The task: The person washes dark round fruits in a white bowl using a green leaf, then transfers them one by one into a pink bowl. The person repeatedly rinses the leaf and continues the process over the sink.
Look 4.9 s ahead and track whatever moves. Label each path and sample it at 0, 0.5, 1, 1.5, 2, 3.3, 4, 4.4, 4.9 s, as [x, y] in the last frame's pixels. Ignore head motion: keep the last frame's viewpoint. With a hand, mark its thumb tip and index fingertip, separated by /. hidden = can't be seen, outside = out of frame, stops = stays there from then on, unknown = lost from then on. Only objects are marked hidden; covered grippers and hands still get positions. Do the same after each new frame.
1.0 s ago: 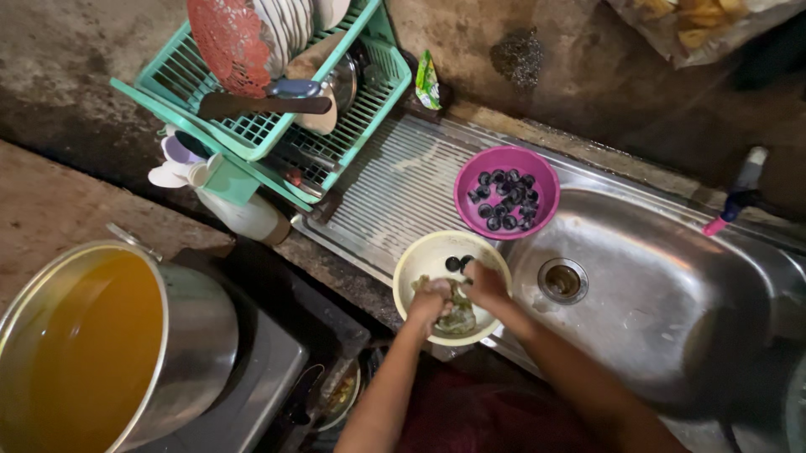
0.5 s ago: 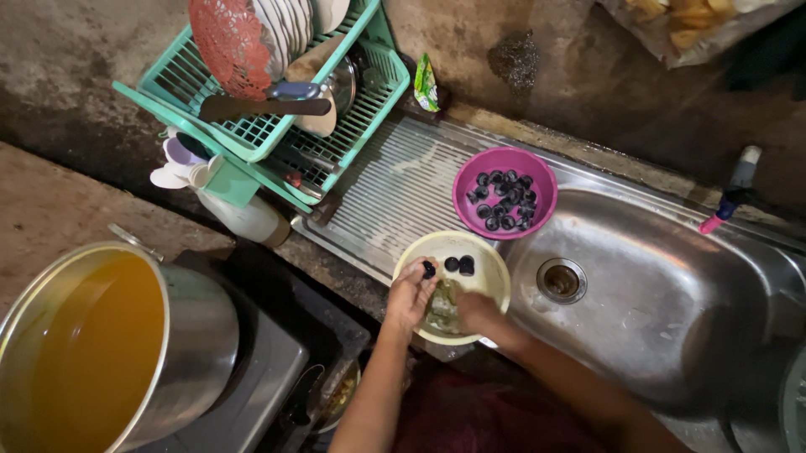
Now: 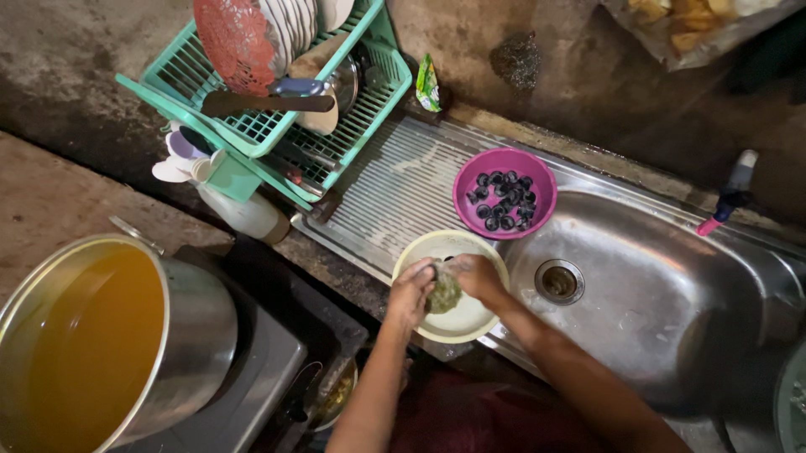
green leaf-like scrubber: [443, 292] [444, 299] [437, 300] [441, 304] [449, 307] [444, 312] [440, 308] [437, 299] [447, 298]
small dark round piece: hidden hidden hidden [438, 283] [483, 235] hidden hidden hidden hidden
small dark round piece: [450, 259] [450, 259] [450, 259] [450, 259] [450, 259] [445, 264] [423, 271] hidden hidden
left hand: [429, 270]/[430, 260] [441, 273]/[444, 266] [429, 270]/[432, 269] [429, 280]/[433, 276] [438, 281]/[441, 275] [443, 266]/[439, 264] [427, 270]/[425, 261] [430, 274]/[431, 263] [436, 276]/[440, 270]
right hand: [445, 269]/[446, 267] [443, 283]/[437, 273] [441, 288]/[438, 274] [438, 310]/[436, 303] [477, 246]/[471, 244] [458, 280]/[455, 265] [441, 313]/[433, 304] [437, 277]/[441, 264] [448, 274]/[442, 272]

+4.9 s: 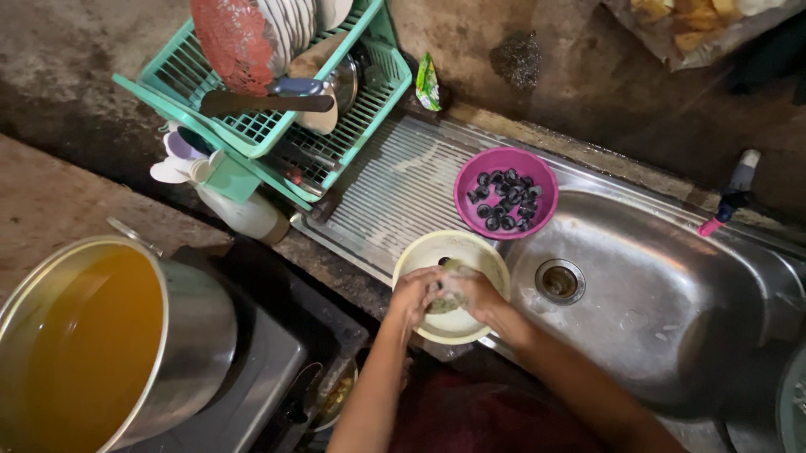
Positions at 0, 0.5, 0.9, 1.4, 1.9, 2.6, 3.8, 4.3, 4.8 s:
green leaf-like scrubber: [445, 297] [428, 281] [446, 304] [453, 304] [453, 302] [449, 298] [438, 285] [441, 290] [453, 303]
small dark round piece: [476, 274] [476, 274] [476, 274] [476, 274] [457, 275] [433, 276] [435, 298] [432, 289] hidden
left hand: [433, 275]/[437, 269] [427, 279]/[436, 269] [418, 268]/[424, 274] [431, 275]/[435, 273] [435, 279]/[440, 278] [422, 272]/[424, 267] [425, 271]/[431, 272] [424, 275]/[431, 275] [435, 280]/[441, 275]
right hand: [445, 273]/[439, 271] [439, 282]/[439, 264] [443, 292]/[446, 276] [473, 262]/[472, 259] [468, 285]/[468, 281] [463, 292]/[454, 282] [436, 291]/[431, 278] [450, 286]/[443, 274] [457, 287]/[457, 292]

